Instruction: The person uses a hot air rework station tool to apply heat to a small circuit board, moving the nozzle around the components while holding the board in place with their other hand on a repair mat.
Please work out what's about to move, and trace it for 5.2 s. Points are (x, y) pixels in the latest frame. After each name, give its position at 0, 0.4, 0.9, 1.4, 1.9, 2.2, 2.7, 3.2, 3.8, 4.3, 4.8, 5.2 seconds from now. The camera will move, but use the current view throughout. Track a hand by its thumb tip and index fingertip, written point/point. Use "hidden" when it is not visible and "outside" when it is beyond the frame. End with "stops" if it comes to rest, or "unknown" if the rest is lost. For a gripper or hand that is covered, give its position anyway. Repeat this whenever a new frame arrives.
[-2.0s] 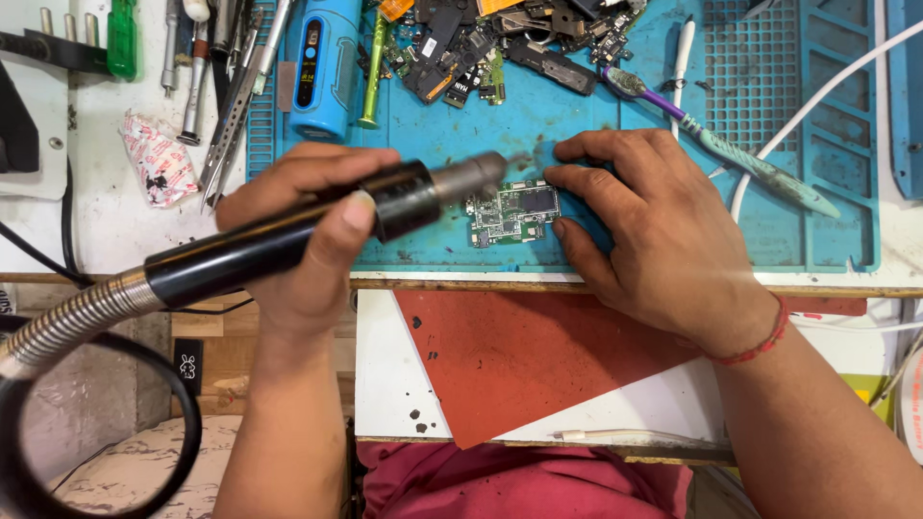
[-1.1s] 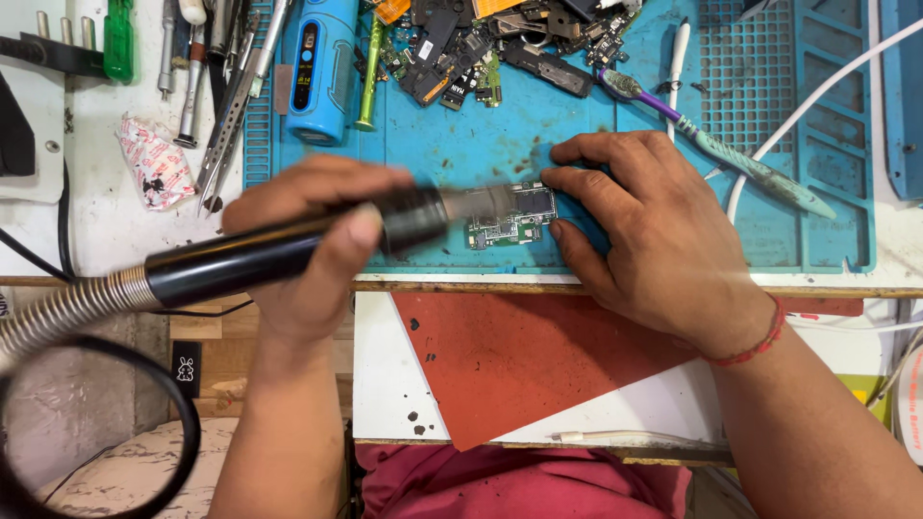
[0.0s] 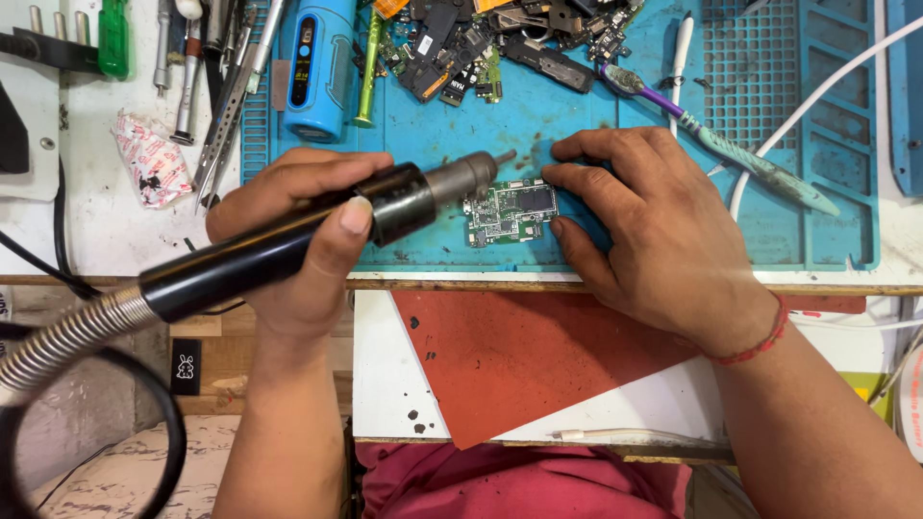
black hot air gun handpiece: (307, 238) (292, 242) (297, 246) (313, 246) (323, 262) (317, 255) (304, 245) (295, 240) (306, 264) (301, 258) (303, 300) (313, 292)
small green circuit board: (511, 212) (519, 213) (520, 211) (522, 210) (523, 210) (522, 211) (525, 211) (525, 213) (522, 211) (522, 214) (529, 210) (524, 205)
left hand: (368, 227)/(381, 195) (352, 229)/(371, 205) (353, 229)/(371, 196) (368, 230)/(378, 192) (374, 232)/(382, 198) (374, 235)/(379, 199) (372, 231)/(379, 197) (362, 228)/(378, 202) (352, 228)/(370, 201) (353, 231)/(366, 195) (348, 269)/(362, 236) (360, 261)/(365, 226)
right hand: (560, 224)/(548, 171) (565, 223)/(556, 173) (548, 246)/(543, 171) (548, 245)/(546, 171) (550, 246)/(546, 173) (548, 246)/(546, 172) (552, 247)/(548, 171) (550, 247)/(546, 173) (550, 247)/(546, 173) (549, 246)/(545, 172) (555, 242)/(553, 169) (550, 238)/(543, 169)

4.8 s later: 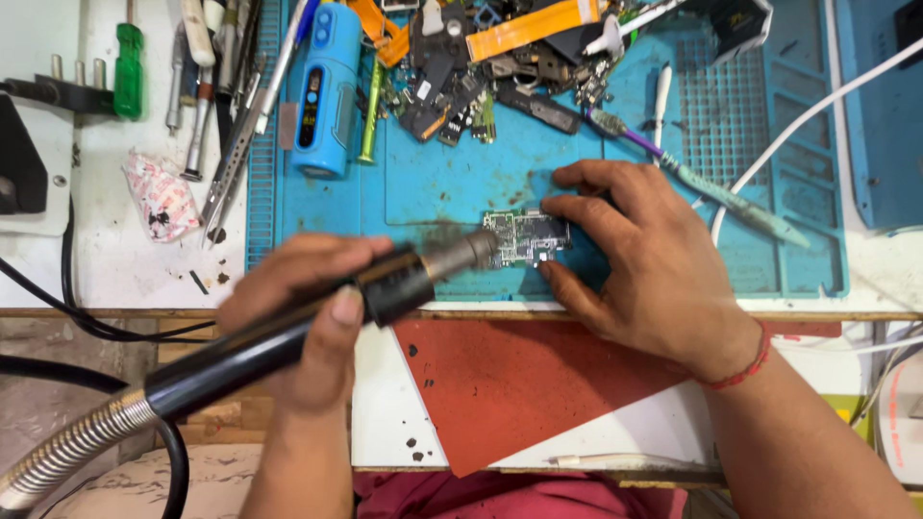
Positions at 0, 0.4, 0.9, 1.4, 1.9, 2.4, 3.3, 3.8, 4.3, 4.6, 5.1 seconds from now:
black hot air gun handpiece: (310, 327) (319, 319) (298, 309) (313, 313) (312, 337) (318, 336) (336, 335) (343, 326) (320, 307) (324, 272) (343, 274)
small green circuit board: (525, 238) (520, 233) (517, 234) (518, 235) (518, 235) (517, 233) (518, 232) (517, 232) (512, 227) stops
left hand: (356, 298)/(367, 264) (366, 289)/(370, 254) (342, 276)/(355, 241) (370, 285)/(373, 250) (364, 309)/(370, 272) (371, 308)/(375, 271) (389, 307)/(385, 266) (401, 302)/(392, 257) (382, 286)/(381, 237) (381, 253)/(389, 212) (395, 258)/(396, 216)
right hand: (550, 268)/(547, 200) (545, 264)/(538, 200) (542, 269)/(537, 202) (540, 268)/(535, 202) (539, 267)/(535, 199) (538, 268)/(533, 200) (539, 268)/(534, 201) (538, 267)/(532, 201) (554, 254)/(544, 191) stops

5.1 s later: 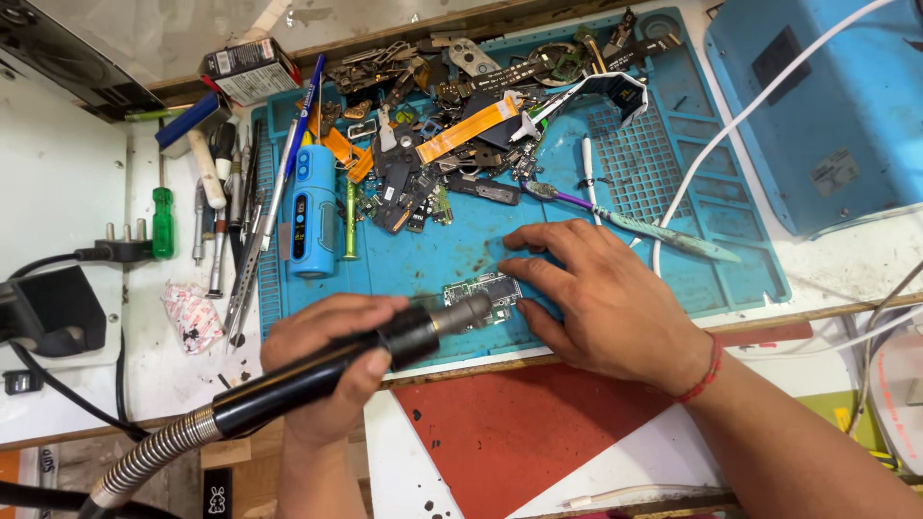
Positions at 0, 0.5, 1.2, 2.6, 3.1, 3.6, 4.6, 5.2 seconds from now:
black hot air gun handpiece: (343, 366) (339, 369) (341, 355) (353, 358) (347, 360) (354, 371) (328, 353) (334, 370)

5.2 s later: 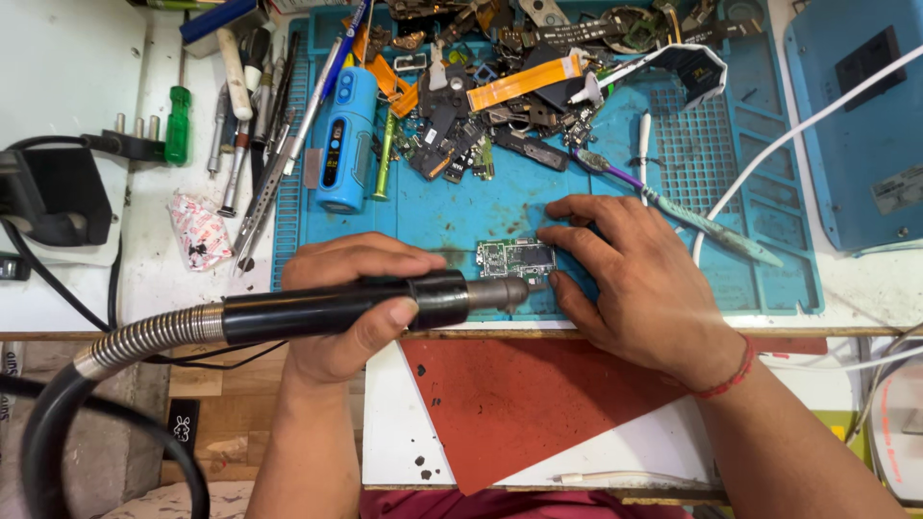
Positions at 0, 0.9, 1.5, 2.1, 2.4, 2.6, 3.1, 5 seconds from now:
black hot air gun handpiece: (361, 306) (355, 300) (354, 282) (363, 306) (349, 292) (357, 311) (351, 306) (337, 290)

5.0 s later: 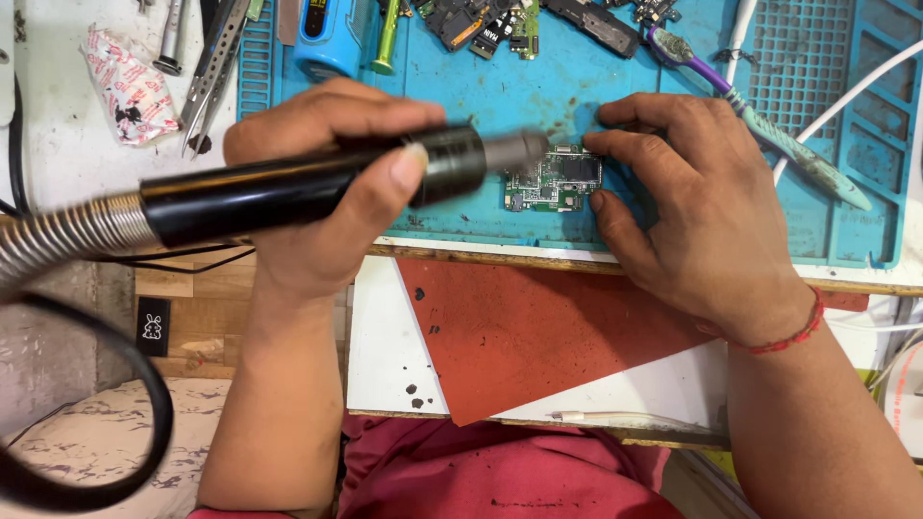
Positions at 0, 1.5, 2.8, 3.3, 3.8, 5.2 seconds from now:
black hot air gun handpiece: (332, 183) (331, 195) (337, 197) (345, 214) (346, 222) (329, 215)
small green circuit board: (552, 177) (555, 177) (583, 175) (577, 173) stops
left hand: (418, 179)/(426, 134) (411, 171)/(410, 124) (420, 180)/(426, 146) (427, 191)/(431, 153) (424, 194)/(430, 163) (396, 178)/(407, 150)
right hand: (600, 198)/(595, 142) (605, 198)/(602, 143) (596, 213)/(603, 141) stops

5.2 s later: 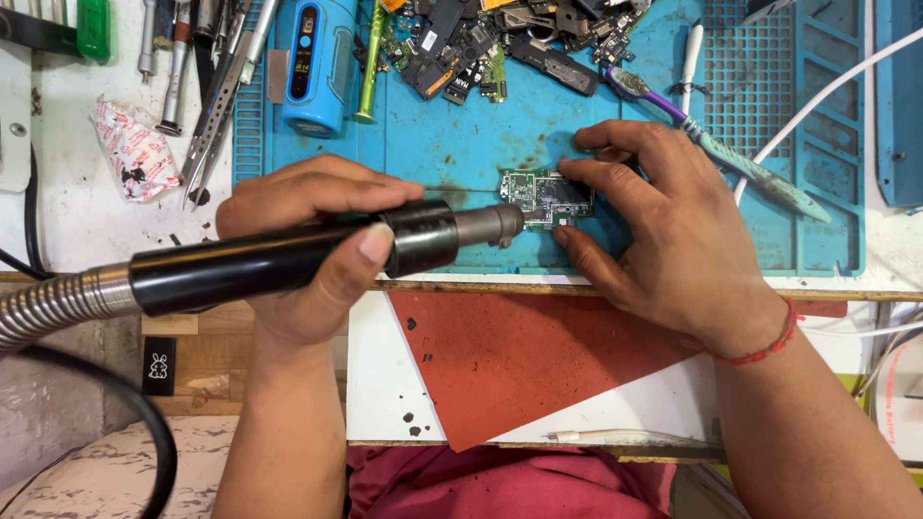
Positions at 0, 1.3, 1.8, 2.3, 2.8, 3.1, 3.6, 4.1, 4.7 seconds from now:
black hot air gun handpiece: (314, 255) (324, 236) (339, 236) (337, 244) (333, 235) (339, 252) (342, 250) (341, 242) (356, 244)
small green circuit board: (545, 199) (541, 202) (539, 207) (524, 207) (527, 213) (526, 209) (522, 215) (523, 218) (523, 208)
left hand: (374, 219)/(386, 191) (401, 209)/(403, 178) (419, 221)/(416, 184) (420, 223)/(417, 190) (409, 230)/(412, 195) (410, 237)/(412, 201) (407, 225)/(415, 192) (411, 213)/(410, 189) (430, 234)/(426, 192)

